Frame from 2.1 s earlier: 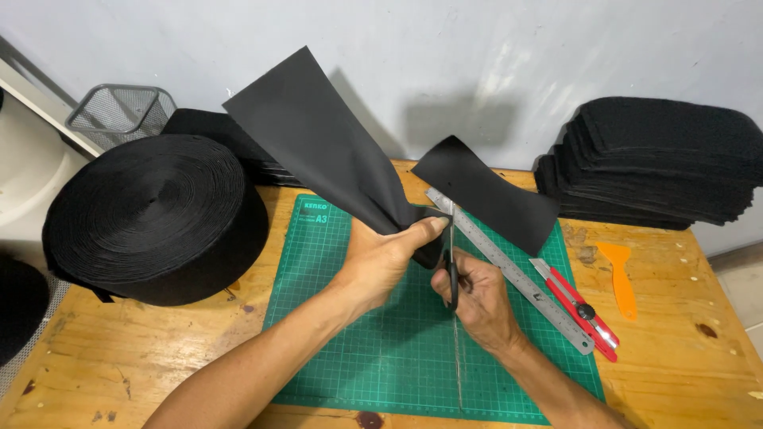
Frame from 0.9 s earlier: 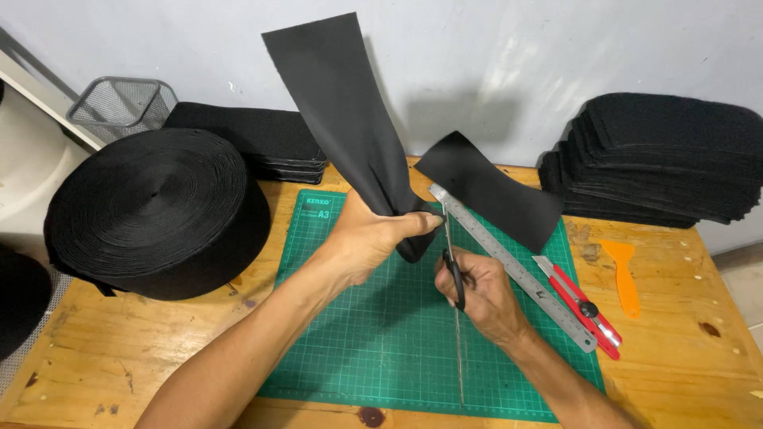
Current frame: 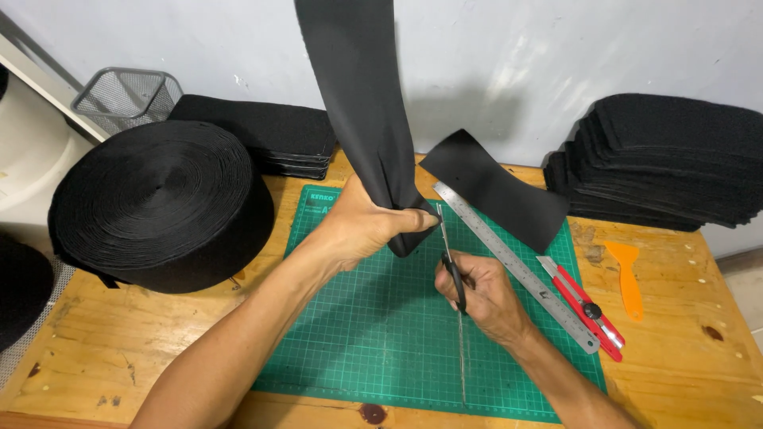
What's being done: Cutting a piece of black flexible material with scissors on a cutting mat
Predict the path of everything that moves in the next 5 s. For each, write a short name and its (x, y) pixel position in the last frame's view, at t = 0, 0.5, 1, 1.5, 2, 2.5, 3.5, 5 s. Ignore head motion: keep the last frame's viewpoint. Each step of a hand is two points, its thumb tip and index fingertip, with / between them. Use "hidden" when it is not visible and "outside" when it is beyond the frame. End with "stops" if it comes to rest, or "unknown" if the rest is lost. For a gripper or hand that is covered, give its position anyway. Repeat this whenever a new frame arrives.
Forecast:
left hand: (429, 220)/(418, 186) (428, 224)/(418, 195) (431, 226)/(421, 193) (431, 228)/(419, 194) (422, 229)/(414, 195) (415, 229)/(411, 197) (418, 227)/(412, 192) (419, 220)/(409, 191)

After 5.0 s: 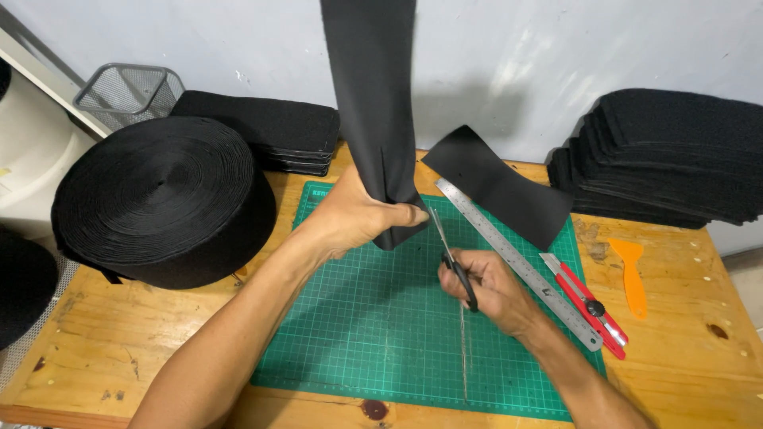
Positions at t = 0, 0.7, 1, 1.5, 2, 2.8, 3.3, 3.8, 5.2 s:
black fabric strip: (377, 119) (385, 124) (383, 124) (384, 125) (383, 125) (380, 123) (380, 123) (371, 117) (345, 143)
left hand: (420, 216)/(411, 188) (427, 223)/(415, 201) (428, 223)/(418, 197) (424, 224)/(417, 196) (422, 223)/(414, 195) (420, 222)/(413, 189) (420, 220)/(413, 188) (419, 211)/(409, 187) (452, 209)/(433, 188)
right hand: (433, 272)/(449, 295) (427, 271)/(447, 295) (430, 270)/(448, 297) (427, 273)/(450, 298) (426, 274)/(452, 300) (424, 274)/(450, 299) (426, 273)/(449, 297) (444, 255)/(455, 293) (444, 256)/(451, 284)

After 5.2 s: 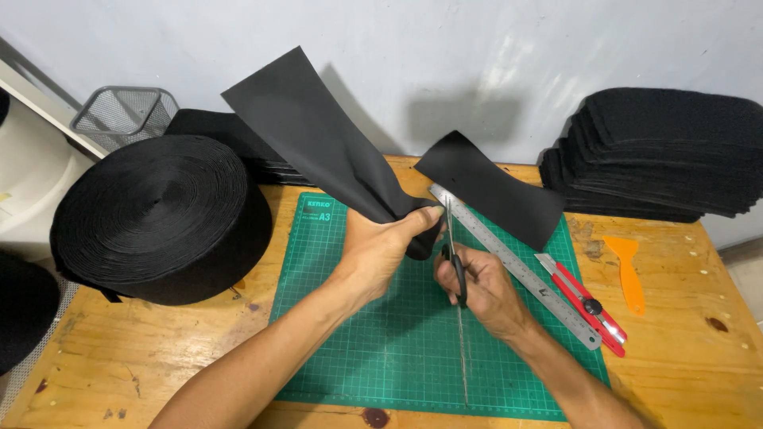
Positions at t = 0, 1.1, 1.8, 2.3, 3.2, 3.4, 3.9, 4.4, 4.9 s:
left hand: (442, 214)/(423, 195) (443, 211)/(417, 193) (444, 215)/(424, 200) (445, 214)/(425, 200) (436, 216)/(419, 201) (437, 217)/(421, 201) (437, 216)/(419, 203) (440, 218)/(424, 201) (441, 221)/(426, 212)

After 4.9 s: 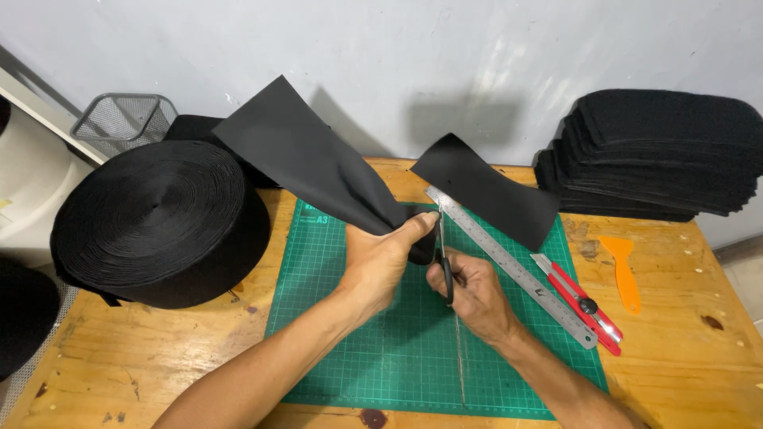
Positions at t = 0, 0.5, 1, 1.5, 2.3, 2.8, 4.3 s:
black fabric strip: (324, 170) (327, 161) (331, 154) (338, 146) stops

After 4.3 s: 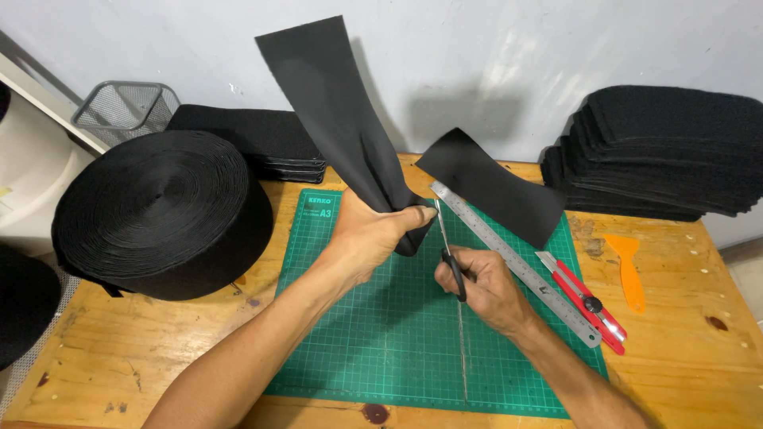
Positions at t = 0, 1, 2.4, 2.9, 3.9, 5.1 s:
black fabric strip: (349, 137) (340, 157) (360, 122) (361, 121) (362, 119) (351, 114)
black-handled scissors: (448, 251) (502, 231) (453, 256) (449, 254) (445, 255) (461, 250)
left hand: (429, 213)/(412, 204) (444, 212)/(418, 191) (429, 214)/(411, 186) (428, 215)/(409, 188) (420, 213)/(406, 190) (412, 202)/(396, 187)
right hand: (428, 265)/(444, 294) (462, 244)/(476, 217) (432, 271)/(451, 295) (430, 266)/(451, 295) (428, 273)/(449, 299) (441, 258)/(455, 287)

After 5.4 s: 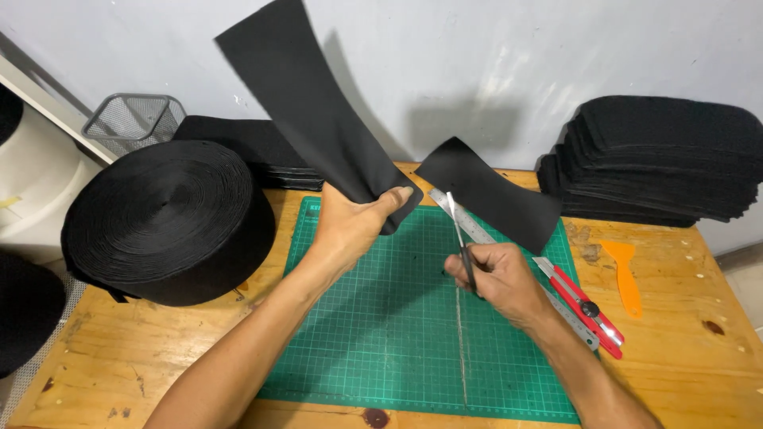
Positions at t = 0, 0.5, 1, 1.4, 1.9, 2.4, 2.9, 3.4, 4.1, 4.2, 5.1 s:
black fabric strip: (324, 122) (350, 167) (374, 209) (367, 244) (390, 276) (387, 276) (391, 278) (389, 279) (388, 279) (388, 279) (412, 301)
black-handled scissors: (463, 247) (497, 230) (463, 238) (444, 251) (462, 242) (457, 253) (453, 252) (455, 252) (454, 252) (454, 252) (453, 260)
left hand: (403, 194)/(388, 190) (443, 215)/(413, 190) (374, 163)/(359, 158) (382, 175)/(370, 168) (410, 200)/(392, 198) (418, 200)/(402, 205) (419, 209)/(392, 215) (421, 212)/(395, 216) (423, 213)/(399, 218) (425, 212)/(400, 218) (439, 222)/(412, 233)
right hand: (442, 258)/(461, 286) (461, 240)/(473, 224) (439, 264)/(454, 247) (422, 274)/(451, 261) (442, 257)/(463, 274) (439, 264)/(460, 291) (435, 266)/(462, 292) (433, 268)/(463, 294) (432, 269)/(461, 293) (433, 268)/(458, 293) (431, 267)/(444, 294)

